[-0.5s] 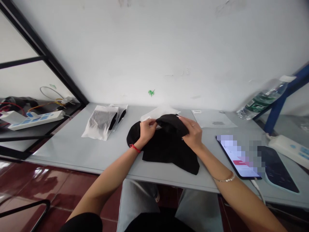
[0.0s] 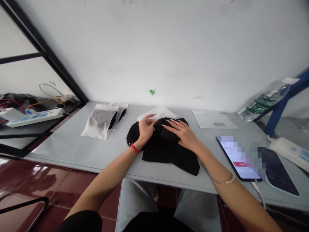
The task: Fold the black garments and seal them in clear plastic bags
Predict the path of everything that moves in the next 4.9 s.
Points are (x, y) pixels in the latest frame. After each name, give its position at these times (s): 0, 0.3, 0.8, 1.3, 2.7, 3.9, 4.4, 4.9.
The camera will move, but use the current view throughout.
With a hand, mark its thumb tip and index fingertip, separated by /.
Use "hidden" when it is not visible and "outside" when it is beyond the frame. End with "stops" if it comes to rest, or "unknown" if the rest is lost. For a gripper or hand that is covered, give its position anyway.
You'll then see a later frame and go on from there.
frosted plastic bag with label: (157, 114) (158, 114) (164, 113) (164, 113) (161, 115) (157, 114) (157, 114) (165, 111)
left hand: (158, 120)/(155, 115) (156, 121)/(157, 115) (152, 123)/(154, 123) (155, 123)/(158, 125) (158, 125)/(159, 125) (166, 117)/(170, 118) (168, 115)/(168, 116) (176, 118)/(180, 119)
right hand: (181, 136)/(164, 126) (178, 137)/(164, 125) (180, 135)/(169, 121) (174, 137)/(161, 127) (169, 136)/(161, 124) (174, 133)/(165, 126) (171, 133)/(163, 129) (174, 133)/(168, 124)

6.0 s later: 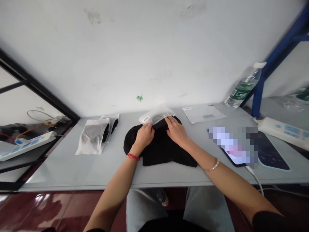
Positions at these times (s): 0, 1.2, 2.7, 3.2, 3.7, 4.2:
frosted plastic bag with label: (158, 115) (166, 120) (161, 120) stops
left hand: (151, 128)/(153, 130) (155, 134)/(158, 121) (163, 132)/(165, 129) (154, 127)/(157, 127) (159, 131)/(161, 129) (154, 128)/(152, 120)
right hand: (169, 129)/(164, 116) (166, 136)/(161, 125) (163, 127)/(162, 120) (165, 132)/(157, 125) (161, 130)/(157, 125) (174, 134)/(160, 124)

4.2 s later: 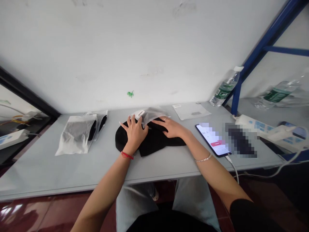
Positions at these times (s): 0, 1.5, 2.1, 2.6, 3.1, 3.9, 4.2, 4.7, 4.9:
left hand: (146, 125)/(143, 116) (149, 124)/(152, 122) (145, 125)/(144, 114) (151, 125)/(155, 116) (154, 127)/(154, 116) (155, 124)/(156, 120) (147, 121)/(151, 119) (149, 121)/(150, 120) (152, 127)/(149, 115)
right hand: (165, 131)/(152, 121) (156, 125)/(152, 116) (155, 130)/(154, 119) (159, 125)/(154, 121) (157, 127)/(154, 120) (164, 126)/(165, 115) (166, 123)/(163, 116) (165, 120)/(163, 120) (163, 123)/(164, 120)

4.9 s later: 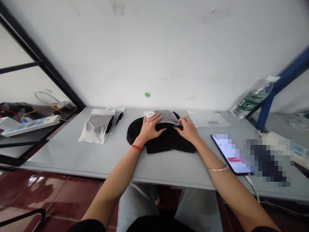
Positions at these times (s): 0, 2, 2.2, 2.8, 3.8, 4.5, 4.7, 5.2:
black fabric garment: (167, 119) hidden (102, 122) (92, 138) stops
frosted plastic bag with label: (163, 117) hidden (95, 123) (86, 141) stops
frosted plastic bag with label: (208, 119) (208, 119) (208, 119) (208, 119) (208, 119) (204, 119) (195, 118) (186, 119)
right hand: (176, 127)/(177, 124) (170, 130)/(171, 120) (170, 129)/(171, 119) (169, 134)/(167, 123) (169, 134)/(168, 124) (197, 123)/(197, 124) (190, 120)/(189, 119) (186, 127)/(183, 121)

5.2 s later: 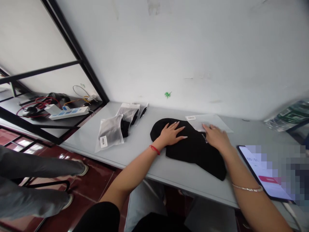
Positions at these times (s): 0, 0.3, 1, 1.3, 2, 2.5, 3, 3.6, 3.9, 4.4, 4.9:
black fabric garment: (186, 142) (186, 142) (182, 135) (182, 132) (179, 132) (179, 131) (180, 132) (179, 133) (179, 131) (178, 132) (183, 144)
frosted plastic bag with label: (209, 123) (215, 124) (214, 124) (214, 124) (214, 124) (214, 124) (214, 124) (214, 124) (214, 124) (224, 128) (223, 129)
left hand: (186, 137)/(185, 127) (177, 134)/(173, 122) (168, 149)/(177, 141) (166, 142)/(170, 138) (162, 131)/(163, 132) (161, 141)/(162, 130) (148, 137)/(147, 139) (167, 137)/(174, 128) (167, 134)/(171, 128) (168, 138)/(173, 129) (169, 146)/(173, 137)
right hand: (207, 132)/(204, 125) (220, 133)/(218, 129) (178, 156)/(174, 136) (191, 147)/(178, 134) (197, 136)/(194, 132) (175, 146)/(173, 133) (175, 150)/(172, 135) (178, 147)/(176, 132) (179, 141)/(178, 130) (182, 139)/(183, 127) (187, 134)/(188, 123)

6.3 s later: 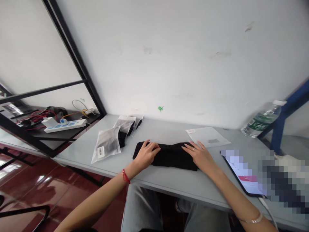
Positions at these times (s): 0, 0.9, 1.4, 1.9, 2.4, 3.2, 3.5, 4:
black fabric garment: (169, 155) (172, 159) (172, 159) (170, 160) (171, 161) (176, 160) (185, 165) (186, 166)
left hand: (152, 150)/(161, 150) (163, 158)/(159, 153) (170, 161)/(172, 148) (164, 159)/(166, 149) (153, 152)/(154, 144) (153, 143)/(155, 139) (179, 152)/(182, 146) (196, 183)/(199, 165)
right hand: (196, 153)/(182, 146) (194, 155)/(193, 156) (188, 164)/(186, 161) (165, 164)/(164, 150) (154, 162)/(157, 147) (154, 163)/(165, 145) (178, 165)/(192, 149) (186, 164)/(188, 148)

